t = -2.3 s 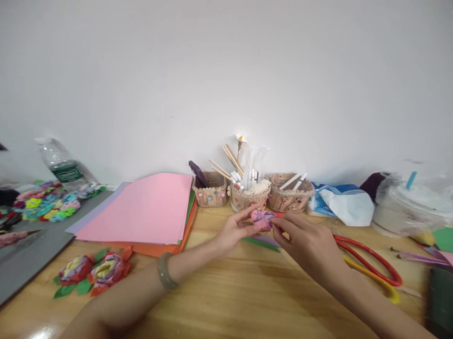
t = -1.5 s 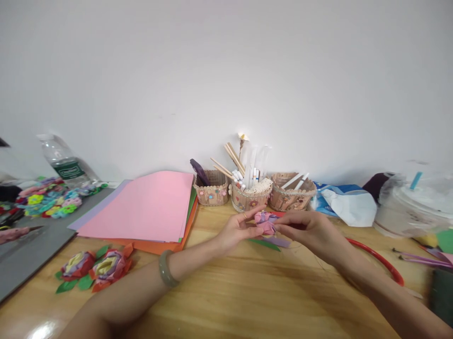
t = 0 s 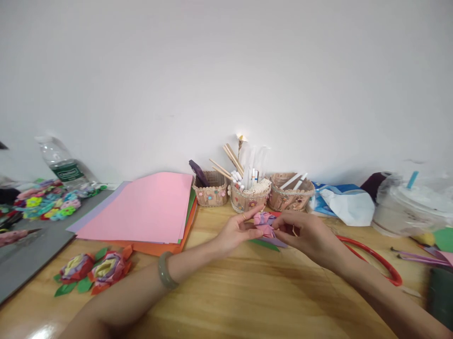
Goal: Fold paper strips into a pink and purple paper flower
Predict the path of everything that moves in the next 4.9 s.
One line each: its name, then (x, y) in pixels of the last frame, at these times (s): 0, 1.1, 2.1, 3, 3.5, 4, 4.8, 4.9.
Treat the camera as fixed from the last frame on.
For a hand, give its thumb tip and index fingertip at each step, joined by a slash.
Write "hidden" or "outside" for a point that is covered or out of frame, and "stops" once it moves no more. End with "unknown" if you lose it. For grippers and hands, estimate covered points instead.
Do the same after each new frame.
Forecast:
pink and purple paper flower: (265, 224) (265, 224) (265, 224) (260, 216) (262, 220) stops
left hand: (265, 233)/(263, 204) (266, 233)/(263, 203) (267, 235)/(266, 206) (261, 222)/(261, 202) (264, 232)/(263, 206) (261, 227)/(262, 207) (265, 230)/(265, 209) (263, 230)/(264, 209)
right hand: (273, 229)/(274, 236) (273, 226)/(272, 234) (273, 230)/(274, 235) (279, 224)/(265, 220) (273, 221)/(266, 224) (273, 223)/(271, 228) stops

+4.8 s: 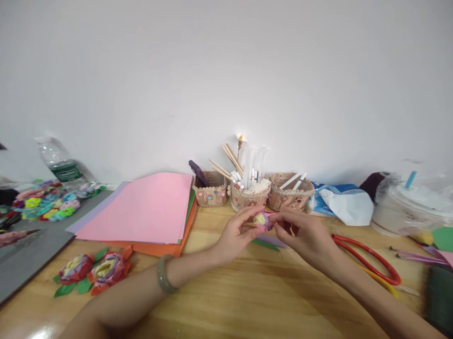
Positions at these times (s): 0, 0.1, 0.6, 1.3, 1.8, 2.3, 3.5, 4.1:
right hand: (276, 225)/(268, 226) (276, 224)/(268, 226) (270, 222)/(268, 230) (268, 227)/(270, 235) (270, 223)/(268, 231) (268, 229)/(271, 234) (275, 215)/(271, 221) (273, 224)/(268, 227)

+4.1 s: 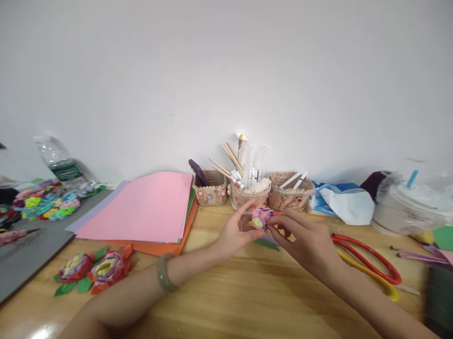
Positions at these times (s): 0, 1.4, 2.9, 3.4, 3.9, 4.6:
left hand: (266, 234)/(259, 203) (260, 224)/(257, 205) (263, 230)/(259, 201) stops
right hand: (273, 224)/(268, 226) (286, 218)/(276, 215) (272, 223)/(266, 223) (272, 221)/(266, 220) (272, 226)/(261, 219) (269, 224)/(266, 230)

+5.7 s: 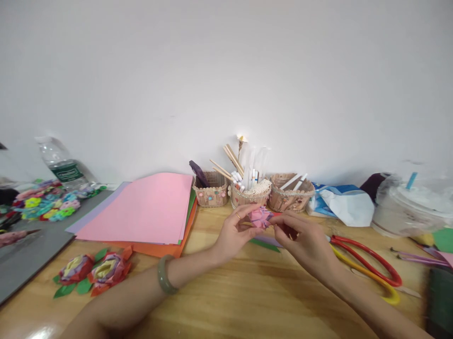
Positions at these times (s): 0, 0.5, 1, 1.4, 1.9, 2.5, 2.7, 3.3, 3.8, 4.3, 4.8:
right hand: (276, 227)/(267, 227) (277, 228)/(268, 229) (273, 225)/(271, 233) (271, 224)/(267, 232) (268, 222)/(267, 231) (269, 225)/(270, 232) (268, 226)/(269, 233) (269, 226)/(268, 234) (268, 227)/(270, 233) (271, 225)/(267, 228) (275, 222)/(268, 222)

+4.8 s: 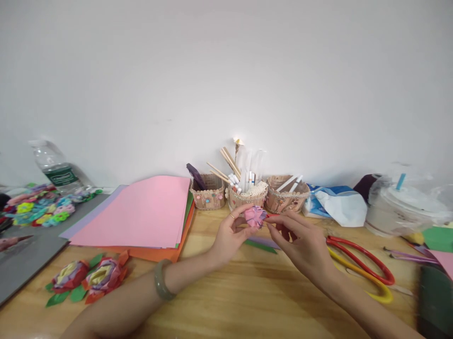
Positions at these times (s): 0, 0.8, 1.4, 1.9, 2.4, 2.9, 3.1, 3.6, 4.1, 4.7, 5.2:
right hand: (271, 224)/(264, 223) (269, 221)/(266, 225) (266, 224)/(266, 229) (271, 227)/(266, 231) (271, 226)/(265, 229) (270, 227)/(264, 228) (266, 223)/(262, 229) (264, 226)/(266, 233) (265, 224)/(264, 232) (266, 222)/(268, 236) (265, 220)/(263, 231)

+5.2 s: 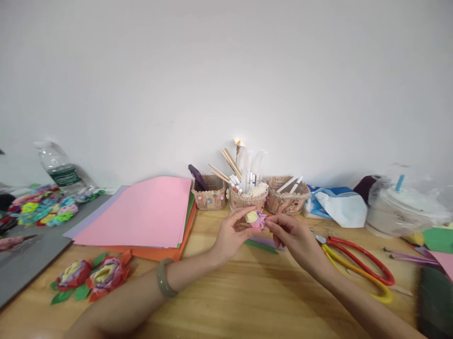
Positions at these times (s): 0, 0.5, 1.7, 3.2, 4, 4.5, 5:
left hand: (261, 229)/(257, 208) (263, 235)/(260, 212) (265, 235)/(255, 212) (263, 239)/(255, 208) (263, 236)/(255, 206) stops
right hand: (266, 220)/(263, 231) (262, 229)/(267, 236) (266, 228)/(266, 230) (266, 222)/(266, 229) (267, 226)/(263, 230) (272, 227)/(266, 229) (273, 226)/(268, 229)

